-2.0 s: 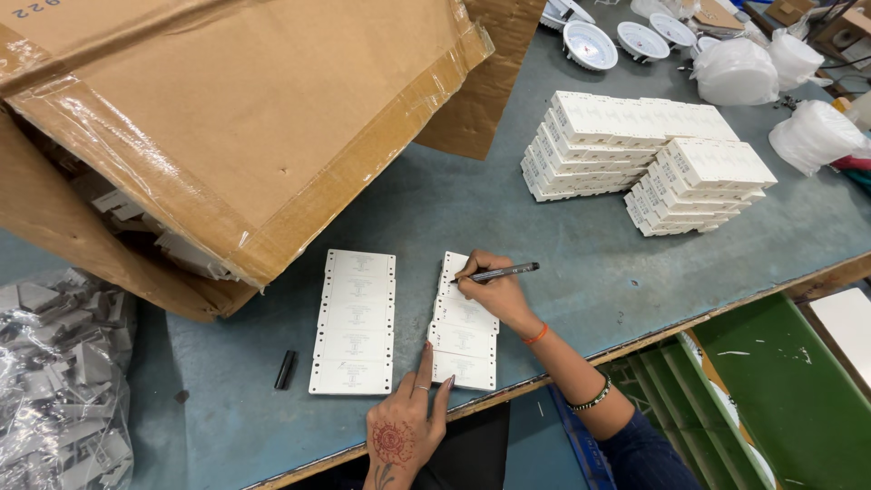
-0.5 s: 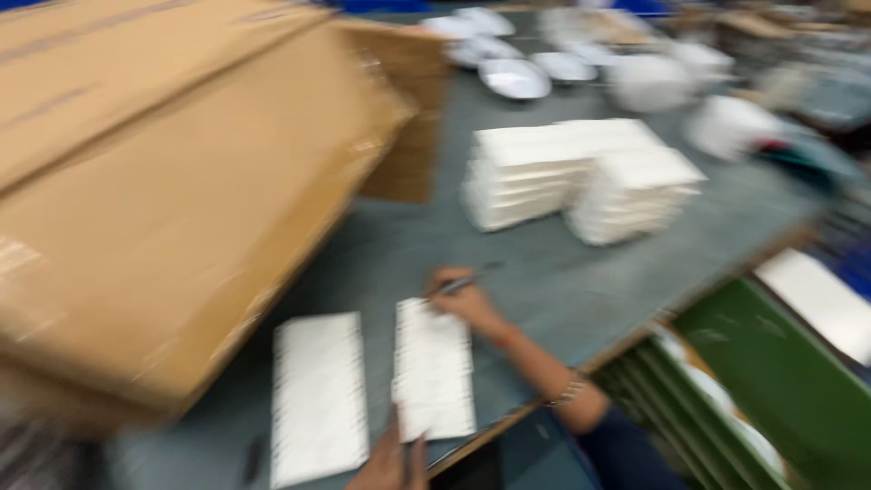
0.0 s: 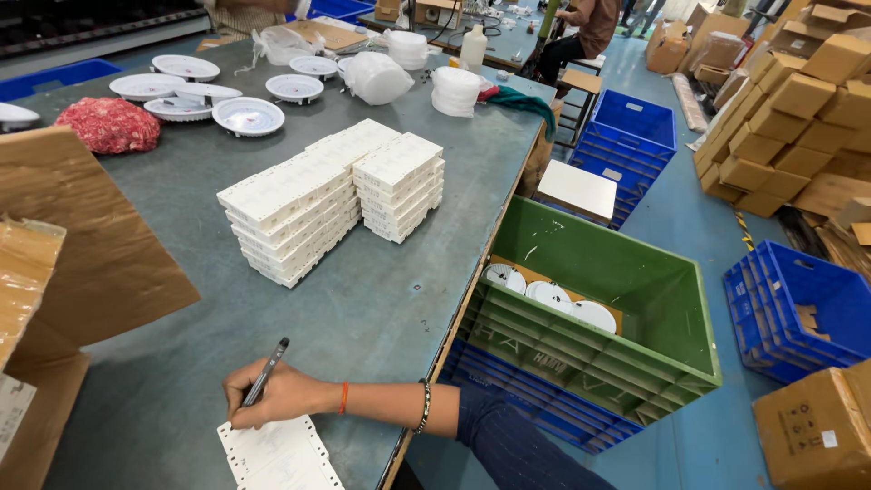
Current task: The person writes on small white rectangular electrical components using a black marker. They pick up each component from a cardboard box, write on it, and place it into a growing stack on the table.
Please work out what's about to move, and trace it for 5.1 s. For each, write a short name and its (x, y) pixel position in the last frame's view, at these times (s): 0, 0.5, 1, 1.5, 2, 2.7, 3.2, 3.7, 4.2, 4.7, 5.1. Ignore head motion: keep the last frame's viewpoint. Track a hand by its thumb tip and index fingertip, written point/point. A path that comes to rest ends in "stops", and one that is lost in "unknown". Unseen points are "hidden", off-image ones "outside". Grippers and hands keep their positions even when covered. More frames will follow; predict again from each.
black marker pen: (264, 376) (281, 364) (278, 369) (276, 371) (279, 370) (277, 369) (279, 367) (278, 368) (276, 369) (285, 358) (358, 354)
right hand: (229, 425)/(244, 423) (245, 410)/(247, 405) (249, 414)/(259, 410) (250, 419)/(263, 410) (253, 422)/(267, 412) (249, 418)/(262, 411) (249, 414)/(260, 409) (250, 414)/(261, 408) (247, 414)/(259, 408) (251, 397)/(258, 396) (314, 384)/(318, 386)

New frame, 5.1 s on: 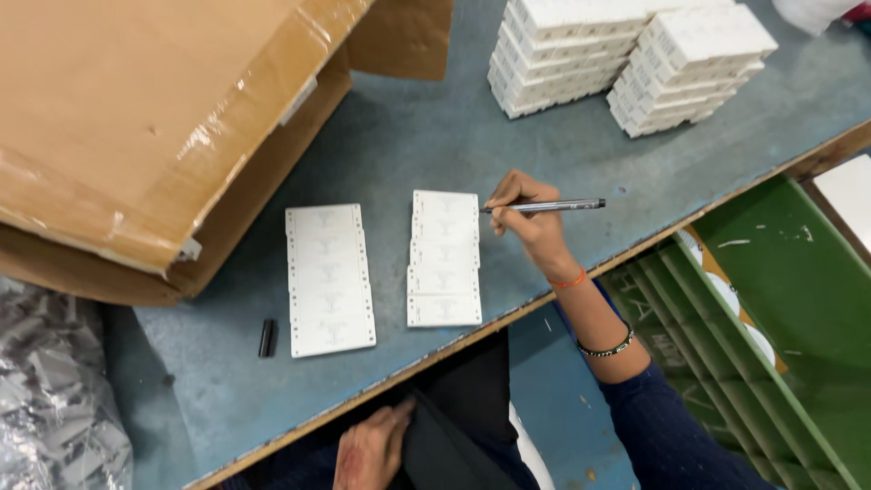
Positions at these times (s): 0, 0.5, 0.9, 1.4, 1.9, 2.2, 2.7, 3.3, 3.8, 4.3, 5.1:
black marker pen: (544, 207) (551, 237) (623, 256) (638, 264) (650, 257) (600, 225) (455, 220) (529, 210) (566, 207) (348, 204) (403, 221)
uneven row of white components: (445, 259) (445, 259) (445, 259) (445, 259) (445, 259) (445, 259) (437, 259) (472, 220) (502, 205) (509, 199) (509, 199)
straight row of white components: (329, 279) (329, 279) (329, 279) (329, 279) (329, 279) (329, 279) (329, 279) (329, 279) (329, 279) (329, 271) (377, 280)
left hand: (406, 417)/(413, 389) (449, 351)/(460, 334) (531, 355)/(559, 331) (525, 342)/(532, 306) (501, 337)/(495, 299) (486, 378)/(493, 362) (427, 304)/(416, 277) (466, 281)/(434, 241) (432, 281)/(402, 243) (319, 326)/(299, 303) (384, 361)/(334, 326)
right hand: (495, 207)/(498, 211) (510, 233)/(511, 235) (579, 243)/(579, 246) (595, 249)/(595, 253) (604, 243)/(599, 241) (569, 201)/(561, 194) (455, 208)/(432, 186) (534, 206)/(518, 178) (561, 168)/(555, 154) (352, 192)/(322, 177) (408, 210)/(380, 196)

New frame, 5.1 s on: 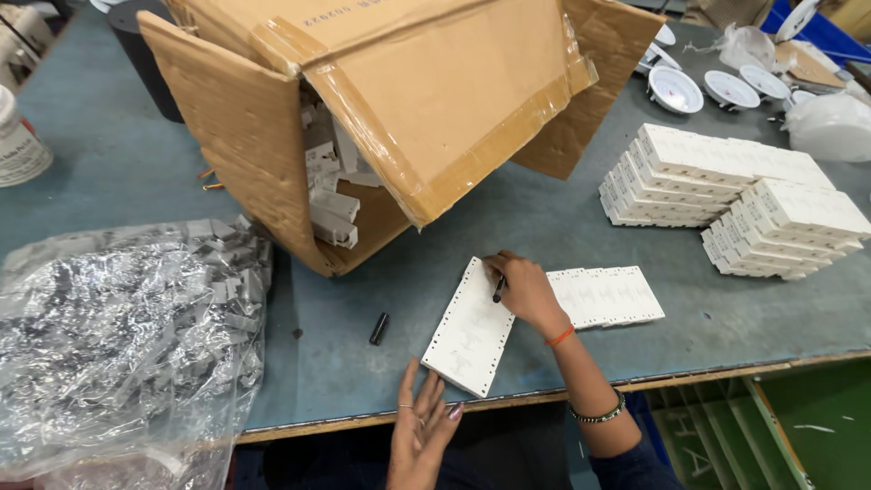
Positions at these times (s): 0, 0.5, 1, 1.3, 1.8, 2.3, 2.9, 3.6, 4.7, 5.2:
black marker pen: (499, 286) (513, 348) (503, 357) (505, 365) (504, 367) (505, 365) (505, 361) (508, 359) (513, 339) (515, 337)
left hand: (450, 408)/(410, 360) (443, 385)/(429, 333) (447, 385)/(443, 340) (447, 384)/(445, 342) (447, 385)/(446, 342) (449, 384)/(446, 342) (450, 384)/(446, 342) (448, 382)/(445, 340) (451, 390)/(447, 340) (451, 390)/(447, 340)
right hand: (507, 278)/(486, 258) (473, 328)/(461, 337) (458, 366)/(463, 366) (458, 370)/(465, 369) (458, 372)/(465, 370) (459, 367)/(465, 366) (459, 362)/(463, 362) (463, 360)/(466, 359) (472, 344)/(473, 343) (473, 341)/(473, 342)

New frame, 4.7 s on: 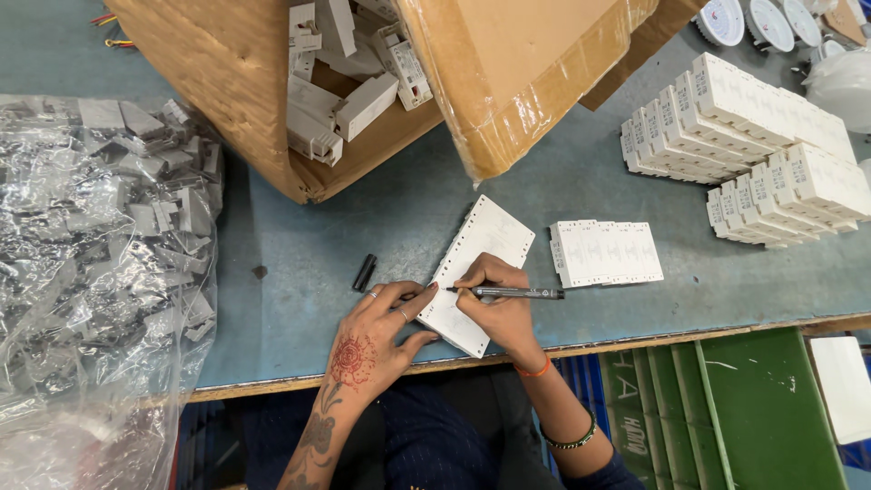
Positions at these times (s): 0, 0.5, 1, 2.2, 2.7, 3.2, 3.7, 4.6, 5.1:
black marker pen: (508, 291) (509, 289) (507, 287) (532, 268) (510, 260) (512, 264) (513, 261) (511, 259) (526, 253)
left hand: (435, 340)/(437, 288) (436, 340)/(437, 287) (435, 339)/(436, 286) (419, 301)/(423, 257) (439, 287)/(445, 255) (446, 286)/(447, 257) (448, 287)/(447, 257) (448, 288)/(447, 257) (443, 280)/(443, 244)
right hand: (461, 291)/(463, 290) (462, 287)/(463, 288) (461, 284)/(463, 283) (487, 263)/(486, 265) (467, 262)/(468, 261) (469, 263)/(475, 265) (470, 261)/(474, 262) (471, 256)/(474, 256) (483, 248)/(481, 251)

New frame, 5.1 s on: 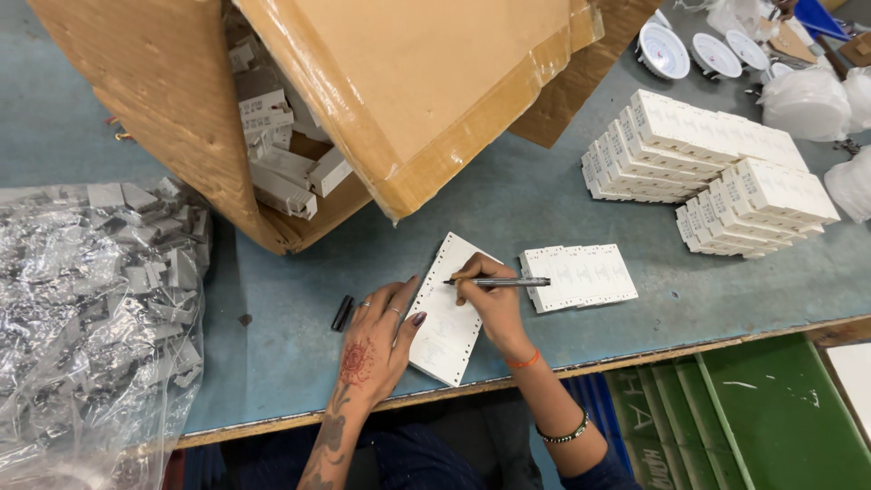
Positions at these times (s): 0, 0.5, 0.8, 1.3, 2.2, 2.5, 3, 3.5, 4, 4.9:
black marker pen: (499, 282) (492, 268) (491, 272) (492, 272) (494, 270) (494, 270) (499, 267) (500, 243) stops
left hand: (418, 313)/(417, 280) (425, 297)/(430, 270) (426, 300)/(431, 271) (427, 299)/(432, 271) (429, 298)/(432, 271) (430, 297)/(432, 271) (419, 291)/(427, 263) (436, 263)/(440, 252) stops
right hand: (459, 281)/(457, 283) (455, 274)/(456, 274) (453, 277)/(455, 278) (456, 276)/(459, 277) (458, 271)/(459, 272) (458, 269)/(457, 268) (462, 265)/(460, 267) (463, 245)/(462, 246) (461, 251)/(463, 254) (462, 249)/(465, 253)

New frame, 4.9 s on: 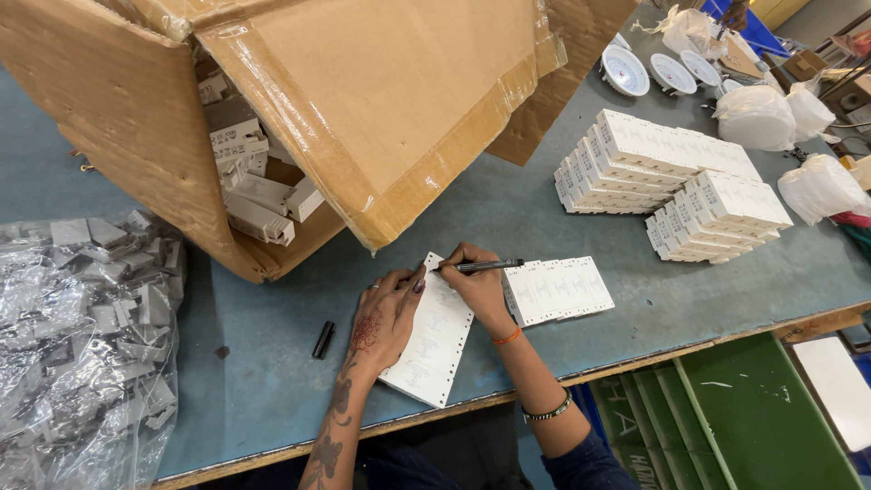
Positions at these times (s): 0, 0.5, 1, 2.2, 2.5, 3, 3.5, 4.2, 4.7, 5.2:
black marker pen: (480, 265) (480, 264) (482, 264) (471, 282) (469, 289) (613, 285) (600, 296) (467, 380) (478, 374) (485, 376)
straight row of white components: (431, 331) (431, 331) (431, 331) (425, 329) (416, 325) (555, 289) (544, 290) (571, 287) stops
single white rectangular component: hidden hidden hidden hidden hidden hidden hidden hidden (412, 222) (416, 311)
left hand: (419, 284)/(423, 269) (419, 284)/(423, 273) (419, 283)/(423, 274) (417, 431)/(375, 383) (433, 418)/(357, 365) (543, 366)/(491, 285) (530, 349)/(487, 286) (333, 202)/(312, 182) (401, 232)/(415, 211) (335, 280)/(357, 248)
right hand: (444, 267)/(446, 271) (443, 263)/(446, 268) (445, 262)/(446, 265) (461, 265)/(445, 253) (469, 289)/(452, 256) (606, 270)/(598, 258) (595, 283)/(589, 272) (442, 331)/(431, 321) (454, 324)/(444, 311) (467, 326)/(457, 314)

